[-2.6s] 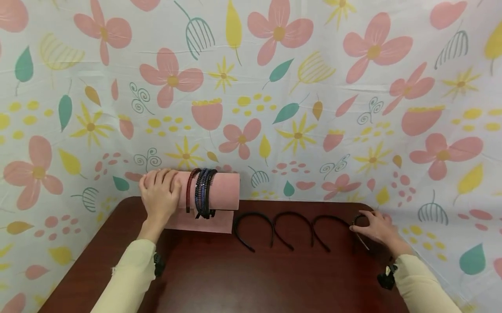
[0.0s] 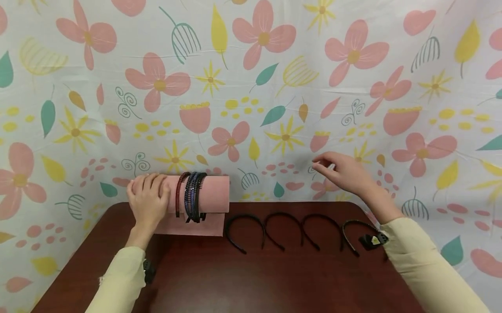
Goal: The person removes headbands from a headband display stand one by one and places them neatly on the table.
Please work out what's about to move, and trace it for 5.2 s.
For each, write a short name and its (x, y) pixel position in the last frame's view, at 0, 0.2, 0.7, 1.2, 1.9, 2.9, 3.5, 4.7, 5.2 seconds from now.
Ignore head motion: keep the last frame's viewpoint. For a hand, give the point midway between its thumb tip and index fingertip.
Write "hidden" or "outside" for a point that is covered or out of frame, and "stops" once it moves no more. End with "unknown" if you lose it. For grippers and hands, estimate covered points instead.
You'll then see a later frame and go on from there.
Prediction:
black beaded headband: (198, 187) (198, 187) (198, 187) (198, 187) (198, 187) (198, 186) (200, 187) (216, 188) (217, 189)
right hand: (320, 166) (301, 168) (262, 173) (241, 177) (222, 180) (206, 182) (206, 186) (219, 190) (221, 191)

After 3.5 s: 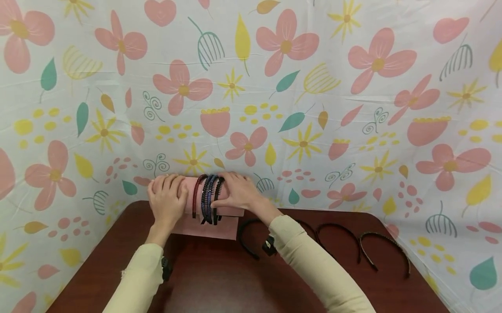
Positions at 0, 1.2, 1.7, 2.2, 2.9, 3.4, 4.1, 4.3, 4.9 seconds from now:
black beaded headband: (217, 190) (233, 191) (234, 193) (245, 193) (254, 198) (254, 219) (255, 246) (255, 250) (257, 262)
right hand: (223, 189) (236, 193) (237, 194) (247, 194) (258, 207) (260, 226) (261, 252) (262, 257) (264, 270)

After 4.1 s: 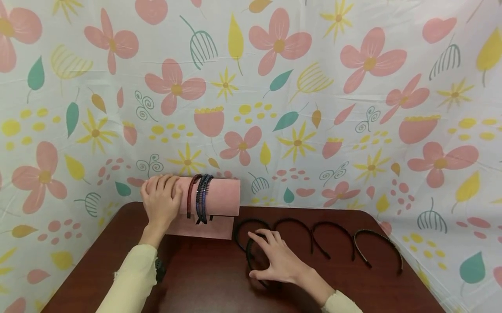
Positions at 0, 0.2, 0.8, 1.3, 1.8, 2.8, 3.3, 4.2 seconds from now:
black beaded headband: (249, 245) (250, 249) (252, 262) (251, 263) (251, 263) (260, 259) stops
right hand: (257, 252) (257, 256) (259, 269) (258, 273) (255, 271) (241, 223) (227, 202) (214, 189)

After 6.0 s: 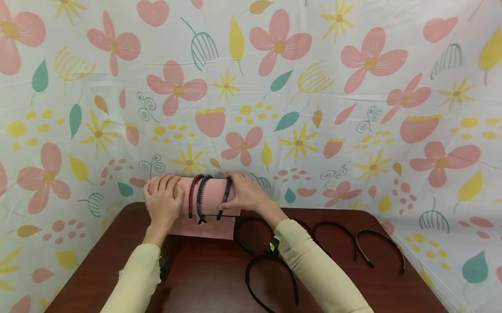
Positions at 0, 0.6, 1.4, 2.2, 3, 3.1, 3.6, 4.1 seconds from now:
blue patterned headband: (227, 190) (232, 191) (240, 191) (255, 195) (266, 210) (267, 211) (279, 228) (292, 241)
right hand: (231, 190) (236, 191) (244, 191) (260, 199) (273, 213) (275, 215) (287, 233) (298, 246)

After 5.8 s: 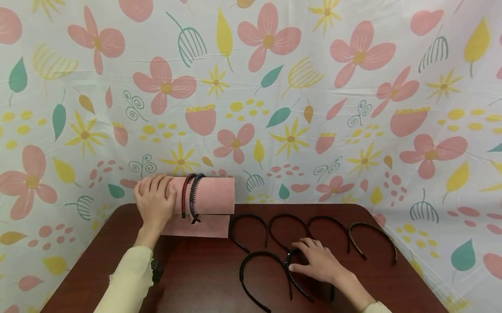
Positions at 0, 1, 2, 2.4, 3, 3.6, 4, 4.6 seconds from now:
blue patterned headband: (293, 252) (311, 251) stops
right hand: (299, 255) (273, 235) (248, 213) (235, 203) (217, 192) (200, 190) stops

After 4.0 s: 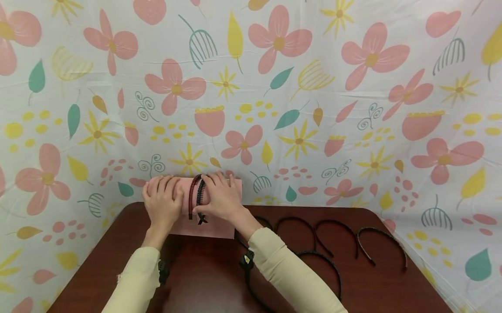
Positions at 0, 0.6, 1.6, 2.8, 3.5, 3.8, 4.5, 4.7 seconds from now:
black toothed comb headband: (201, 190) (203, 190) (225, 191) (241, 190) (256, 192) (265, 193) (279, 194) (283, 195)
right hand: (207, 192) (209, 193) (229, 191) (244, 191) (261, 194) (270, 193) (283, 198) (287, 201)

